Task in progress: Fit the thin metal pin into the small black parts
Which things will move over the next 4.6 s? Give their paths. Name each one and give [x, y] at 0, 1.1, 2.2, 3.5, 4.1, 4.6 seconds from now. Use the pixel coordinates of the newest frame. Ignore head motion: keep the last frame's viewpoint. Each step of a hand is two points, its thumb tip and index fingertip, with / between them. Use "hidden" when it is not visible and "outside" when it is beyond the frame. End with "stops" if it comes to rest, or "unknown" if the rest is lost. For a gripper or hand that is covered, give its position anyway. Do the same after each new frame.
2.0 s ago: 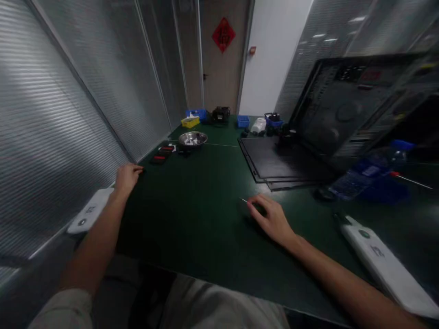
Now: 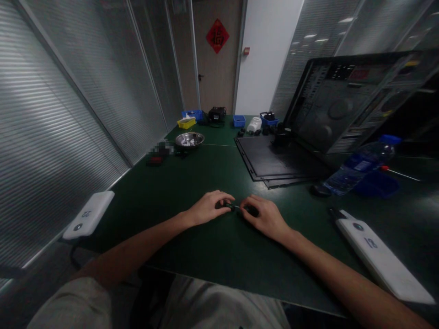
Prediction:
small black part: [230, 206] [231, 208] [233, 210] [229, 205] [230, 203] [193, 181]
left hand: [230, 211]/[235, 201] [231, 212]/[235, 207] [233, 213]/[236, 208] [229, 210]/[233, 206] [228, 206]/[236, 202] [192, 184]/[198, 179]

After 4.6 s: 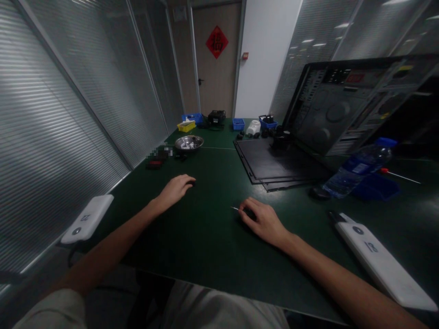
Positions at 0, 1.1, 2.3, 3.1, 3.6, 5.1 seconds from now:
small black part: [192, 184] [133, 175] hidden hidden hidden hidden
left hand: [191, 187]/[196, 182] [133, 176]/[134, 173] [133, 176]/[132, 177] [230, 216]/[230, 214] [229, 216]/[232, 213] [228, 205]/[232, 204]

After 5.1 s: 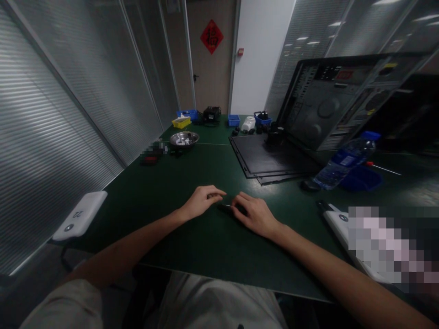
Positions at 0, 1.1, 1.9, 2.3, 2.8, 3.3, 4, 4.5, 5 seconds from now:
thin metal pin: [228, 206] [236, 195] [235, 195] [235, 196] [235, 196] [234, 197] [232, 201] stops
small black part: [222, 204] [224, 201] [133, 171] [133, 170] [132, 171] [132, 171] [132, 171] hidden hidden
left hand: [222, 198]/[226, 197] [224, 205]/[229, 201] [134, 173]/[137, 170] stops
right hand: [234, 208]/[233, 209] [240, 198]/[240, 200] [241, 198]/[240, 201] [240, 199]/[240, 201] [240, 199]/[239, 200] [239, 200]/[238, 201] [242, 197]/[231, 199] stops

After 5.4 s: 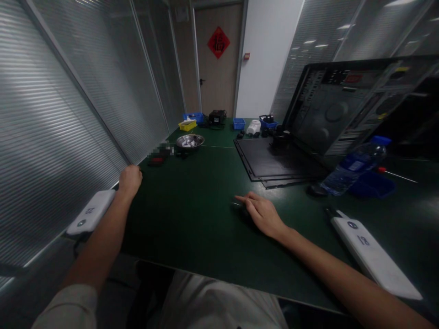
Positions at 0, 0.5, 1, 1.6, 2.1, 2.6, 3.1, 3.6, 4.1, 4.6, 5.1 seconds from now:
small black part: hidden hidden [231, 205] [230, 206] [231, 207] [230, 207] [230, 207] [227, 204] [227, 204] [227, 202] [155, 170]
left hand: [141, 173]/[141, 173] [146, 171]/[147, 172] [231, 210]/[232, 210] [230, 209]/[233, 205] [230, 210]/[234, 206] [230, 210]/[234, 206] [230, 211]/[234, 207] [229, 203]/[231, 199] [226, 200]/[230, 197] [227, 207]/[232, 203] [158, 171]/[160, 168]
right hand: [247, 201]/[235, 197] [245, 206]/[237, 198] [242, 207]/[239, 207] [241, 209]/[240, 210] [240, 210]/[239, 211] [238, 211]/[237, 212] [237, 211]/[236, 211] [238, 211]/[238, 211] [240, 208]/[239, 209] [243, 205]/[241, 206] [243, 204]/[242, 205]

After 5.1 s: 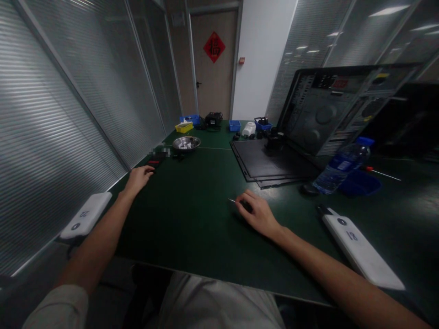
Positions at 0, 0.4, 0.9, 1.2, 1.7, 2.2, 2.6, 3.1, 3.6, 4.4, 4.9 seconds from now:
small black part: [152, 172] [141, 172] hidden hidden hidden hidden hidden hidden hidden hidden hidden
small black part: hidden hidden hidden hidden [141, 172] [141, 173] [207, 188] [226, 208] stops
left hand: [154, 173]/[157, 169] [140, 173]/[141, 171] [138, 173]/[142, 171] [139, 172]/[142, 170] [138, 172]/[140, 171] [139, 174]/[139, 173] [203, 190]/[205, 187] [224, 212]/[228, 205] stops
right hand: [238, 204]/[237, 205] [239, 205]/[237, 206] [238, 205]/[237, 207] [238, 206]/[237, 207] [238, 206]/[236, 207] [237, 206]/[236, 208] [238, 208]/[236, 208] [237, 210]/[237, 211] [236, 211]/[238, 212] [236, 210]/[235, 211] [231, 211]/[232, 212]

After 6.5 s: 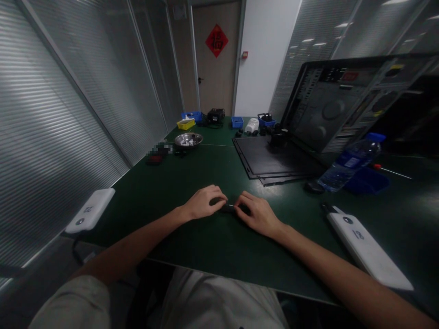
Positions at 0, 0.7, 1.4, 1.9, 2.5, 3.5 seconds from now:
small black part: [226, 206] [227, 205] [153, 168] [141, 169] hidden hidden
left hand: [225, 202]/[228, 202] [225, 209]/[224, 205] [153, 171]/[156, 167] [141, 170]/[142, 167] stops

